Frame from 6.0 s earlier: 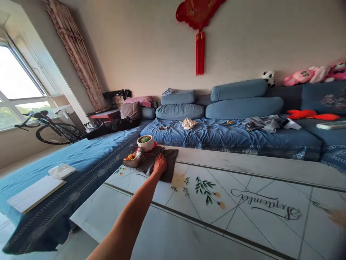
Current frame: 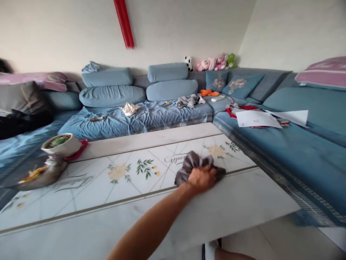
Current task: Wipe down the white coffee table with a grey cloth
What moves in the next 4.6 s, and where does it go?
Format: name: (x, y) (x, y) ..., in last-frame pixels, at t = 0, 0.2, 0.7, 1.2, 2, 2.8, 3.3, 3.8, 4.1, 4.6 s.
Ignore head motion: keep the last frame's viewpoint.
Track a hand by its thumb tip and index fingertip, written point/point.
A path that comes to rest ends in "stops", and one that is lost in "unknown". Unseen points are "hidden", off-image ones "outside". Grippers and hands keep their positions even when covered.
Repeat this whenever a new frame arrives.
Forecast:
grey cloth: (197, 170) (199, 208) (125, 172) (162, 220) (196, 217) (239, 181) (121, 211) (184, 181) (135, 216) hidden
left hand: (215, 177)/(212, 174) (220, 229)/(215, 220) (140, 164)/(139, 164) (171, 220)/(170, 217) (188, 214)/(192, 196) (84, 206)/(92, 189) (82, 205)/(89, 189) (81, 206)/(89, 189) stops

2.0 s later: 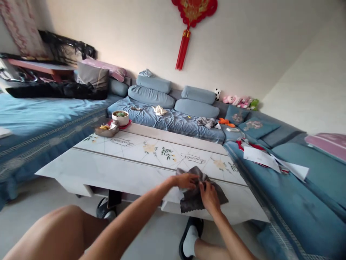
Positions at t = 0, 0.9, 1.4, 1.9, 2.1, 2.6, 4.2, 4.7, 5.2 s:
grey cloth: (198, 190) (232, 186) (147, 171) (193, 171) (155, 178) hidden hidden (198, 206) (203, 194)
left hand: (194, 186)/(198, 178) (126, 158)/(130, 151) stops

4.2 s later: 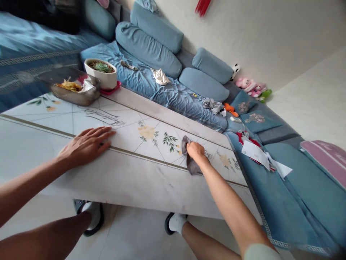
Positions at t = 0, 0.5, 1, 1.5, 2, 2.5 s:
grey cloth: hidden (202, 212) (210, 199) (217, 187) (123, 186) (198, 198)

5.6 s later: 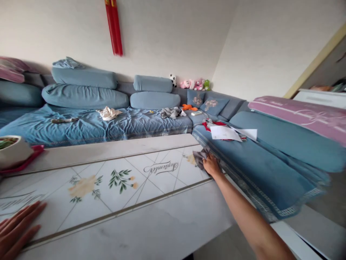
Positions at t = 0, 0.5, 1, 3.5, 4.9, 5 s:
grey cloth: (205, 160) (189, 138) (108, 150) hidden (113, 216) (155, 196)
right hand: (204, 159)/(205, 155) (185, 136)/(188, 136) (101, 146)/(102, 145) unknown

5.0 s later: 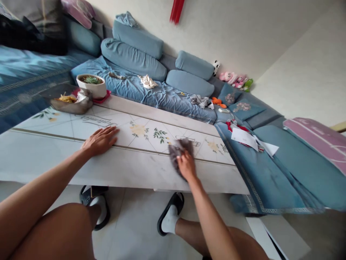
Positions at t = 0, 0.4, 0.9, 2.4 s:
grey cloth: (181, 155) (188, 170) (188, 157) (178, 134)
right hand: (177, 156)/(177, 152) (185, 168)/(185, 162) (185, 156)/(185, 152) (171, 134)/(172, 138)

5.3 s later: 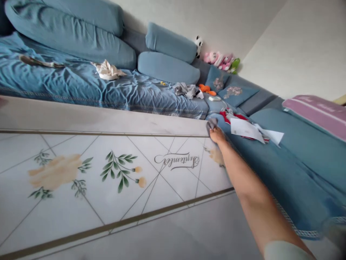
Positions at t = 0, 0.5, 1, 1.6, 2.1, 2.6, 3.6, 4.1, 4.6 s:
grey cloth: (213, 129) (226, 152) (220, 209) (259, 227) outside (213, 228) (142, 117) (188, 236) (157, 115)
right hand: (211, 128)/(212, 129) (223, 152)/(222, 151) (209, 215)/(204, 206) (252, 223)/(238, 207) outside (205, 252)/(199, 223) (139, 119)/(144, 116) (187, 254)/(184, 227) (153, 115)/(158, 115)

